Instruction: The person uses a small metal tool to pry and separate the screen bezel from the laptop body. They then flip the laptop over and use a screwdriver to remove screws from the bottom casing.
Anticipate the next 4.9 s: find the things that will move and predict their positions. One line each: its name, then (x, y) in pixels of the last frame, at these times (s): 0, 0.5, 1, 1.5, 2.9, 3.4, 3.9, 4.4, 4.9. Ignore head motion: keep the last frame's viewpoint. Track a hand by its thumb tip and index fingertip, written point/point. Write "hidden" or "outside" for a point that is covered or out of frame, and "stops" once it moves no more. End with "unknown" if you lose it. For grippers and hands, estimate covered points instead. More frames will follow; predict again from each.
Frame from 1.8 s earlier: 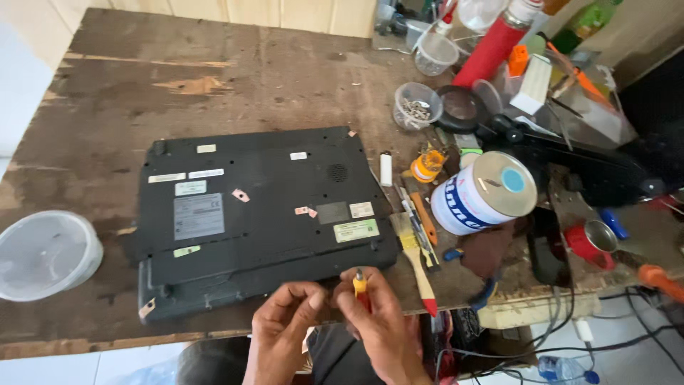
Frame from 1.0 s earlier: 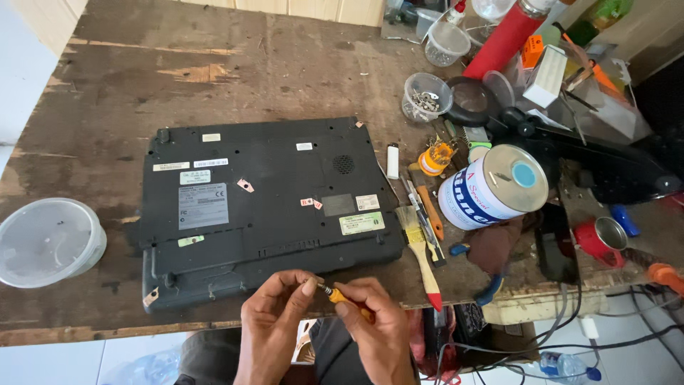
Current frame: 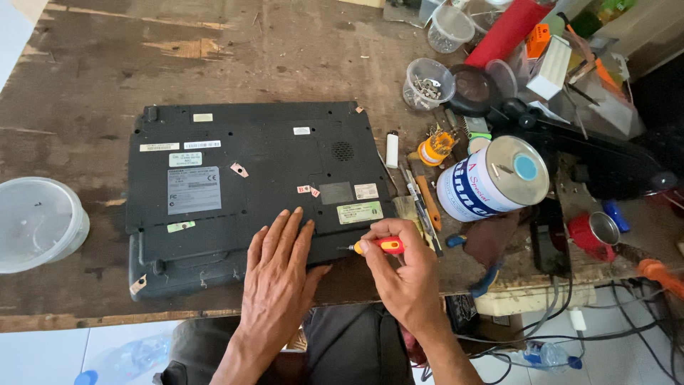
red and yellow screwdriver: (379, 247) (371, 237) (362, 227) (351, 237) (358, 236) (371, 235) (373, 232) (394, 233) (394, 236)
small metal screwdriver bit: (343, 248) hidden hidden hidden hidden hidden hidden (352, 238) (350, 235)
left hand: (326, 266)/(311, 224) (328, 263)/(313, 225) (346, 252)/(336, 240) (336, 246)/(336, 244) (338, 257)/(336, 247) (338, 249)/(331, 248) (336, 251)/(332, 249) (336, 244)/(331, 240) (54, 228)/(56, 214)
right hand: (366, 242)/(371, 234) (323, 231)/(356, 241) (329, 236)/(356, 220) (343, 245)/(341, 235) (363, 250)/(348, 223) (334, 230)/(371, 239) (361, 234)/(359, 215) (391, 231)/(396, 205) (392, 233)/(401, 210)

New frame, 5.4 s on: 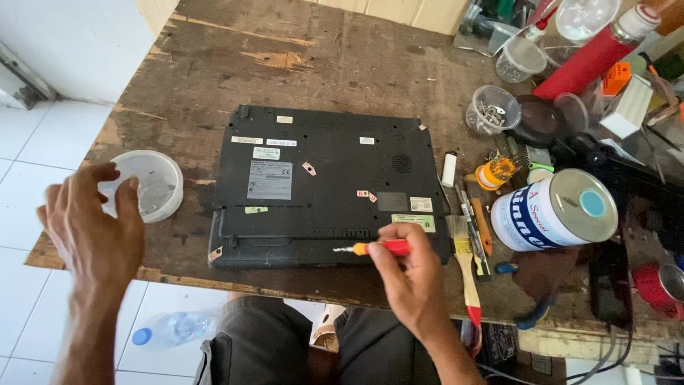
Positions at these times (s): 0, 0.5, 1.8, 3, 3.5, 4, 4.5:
red and yellow screwdriver: (381, 248) (348, 247) (317, 241) (337, 232) (341, 233) (382, 226) (368, 236)
small metal screwdriver bit: (340, 250) hidden hidden hidden hidden (340, 228) (331, 235)
left hand: (131, 184)/(118, 176) (302, 258)/(312, 229) (303, 259)/(310, 227) (307, 266)/(293, 210) (312, 253)/(306, 207) (314, 249)/(321, 225) (312, 250)/(316, 233)
right hand: (374, 247)/(380, 234) (332, 244)/(340, 242) (304, 252)/(307, 231) (309, 233)/(321, 223) (331, 241)/(330, 219) (377, 228)/(383, 210) (363, 236)/(367, 223)

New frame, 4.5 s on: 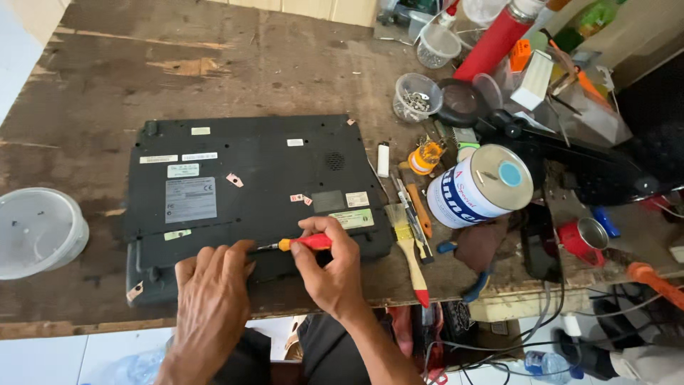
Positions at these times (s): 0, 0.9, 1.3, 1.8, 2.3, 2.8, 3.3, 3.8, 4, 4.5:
red and yellow screwdriver: (301, 243) (302, 243) (312, 231) (149, 277) (120, 285) (92, 292) (106, 290) (119, 275) stops
small metal screwdriver bit: (262, 248) (261, 244) (271, 230) (112, 292) hidden hidden hidden hidden hidden hidden
left hand: (249, 266)/(251, 247) (101, 243)/(102, 219) outside (166, 306)/(93, 279) (143, 314)/(127, 298) (133, 290)/(132, 302) (144, 291)/(148, 290) (156, 302)/(130, 277) (153, 300)/(138, 289) (150, 303)/(137, 290)
right hand: (296, 243)/(299, 229) (298, 244)/(302, 227) (304, 233)/(307, 225) (138, 285)/(142, 276) (63, 309)/(98, 290) (54, 329)/(95, 288) (70, 305)/(101, 281) (64, 300)/(122, 271) (118, 278)/(93, 269) (105, 301)/(93, 269)

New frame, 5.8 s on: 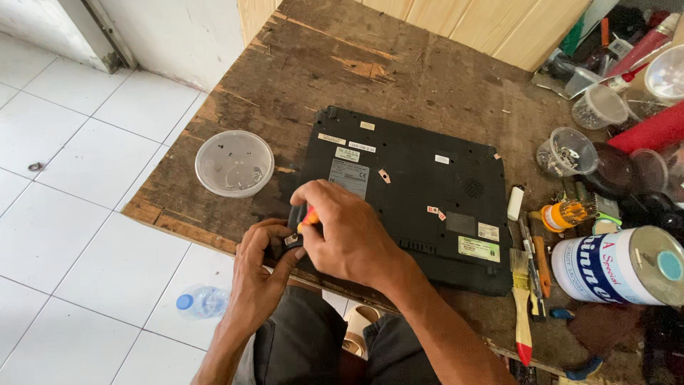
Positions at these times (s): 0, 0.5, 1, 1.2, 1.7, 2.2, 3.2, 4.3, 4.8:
red and yellow screwdriver: (310, 217) (320, 217) (327, 209) (354, 189) (328, 181) (307, 173) (357, 190) (343, 188) (353, 184)
small metal screwdriver bit: hidden hidden (300, 225) (300, 216) (300, 194) hidden hidden hidden hidden
left hand: (301, 250)/(292, 236) (301, 250)/(292, 236) (301, 249)/(293, 235) (303, 241)/(294, 221) (313, 225)/(293, 189) (312, 226)/(292, 190) (311, 231)/(293, 193) (335, 210)/(336, 184) (333, 218)/(331, 203)
right hand: (307, 225)/(297, 205) (304, 218)/(303, 206) (318, 211)/(318, 192) (343, 195)/(349, 184) (317, 185)/(324, 173) (298, 175)/(311, 175) (342, 192)/(355, 190) (341, 189)/(333, 173) (326, 185)/(342, 170)

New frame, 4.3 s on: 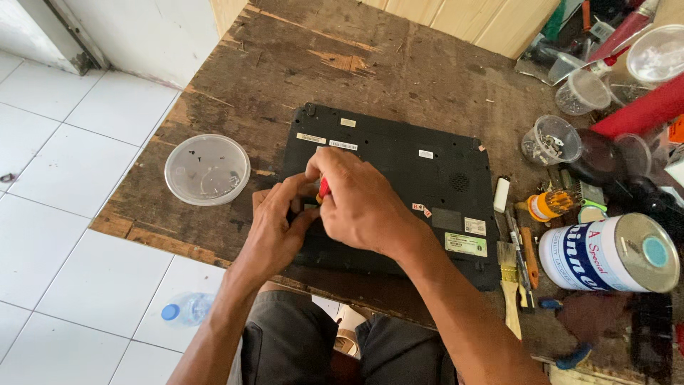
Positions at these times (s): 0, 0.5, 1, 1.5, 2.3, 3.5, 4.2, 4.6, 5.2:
red and yellow screwdriver: (323, 190) (332, 186) (334, 189) (331, 190) (335, 191) (339, 190) (394, 197) (411, 207) (409, 210)
small metal screwdriver bit: hidden hidden hidden hidden hidden hidden (358, 202) (373, 201) (373, 204)
left hand: (316, 212)/(316, 186) (316, 221)/(312, 205) (318, 218)/(314, 207) (320, 224)/(313, 205) (320, 220)/(308, 210) (319, 216)/(314, 201) (310, 212)/(312, 213) (297, 218)/(308, 212) (301, 216)/(305, 209)
right hand: (320, 192)/(311, 175) (304, 189)/(321, 172) (316, 194)/(321, 176) (330, 202)/(328, 177) (314, 198)/(319, 181) (312, 188)/(327, 184) (384, 197)/(388, 185) (404, 204)/(409, 192) (403, 206)/(409, 194)

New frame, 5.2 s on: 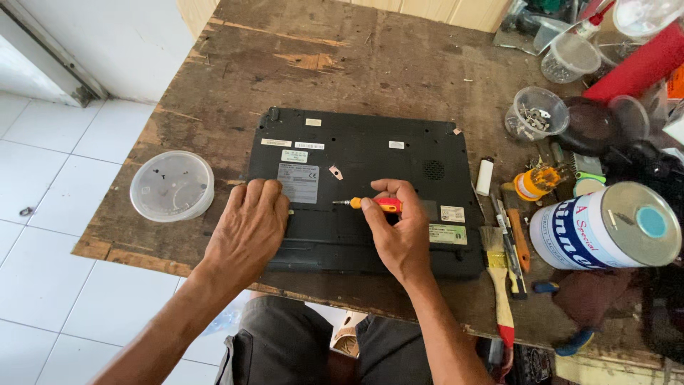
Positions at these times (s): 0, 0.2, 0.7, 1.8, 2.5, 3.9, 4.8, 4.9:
red and yellow screwdriver: (375, 204) (375, 203) (326, 211) (294, 193) (283, 189) stops
small metal screwdriver bit: (338, 202) (337, 202) (290, 211) hidden hidden hidden hidden hidden
left hand: (271, 222)/(273, 214) (261, 220)/(268, 217) (268, 218)/(276, 213) (280, 218)/(251, 176) (279, 214)/(254, 168) (277, 214)/(256, 166) (278, 216)/(253, 171) (278, 215)/(254, 172)
right hand: (368, 201)/(375, 188) (367, 201)/(375, 187) (315, 213)/(319, 208) (270, 194)/(288, 198) (274, 200)/(273, 182) (277, 202)/(269, 181) (266, 202)/(269, 180) (262, 190)/(279, 188)

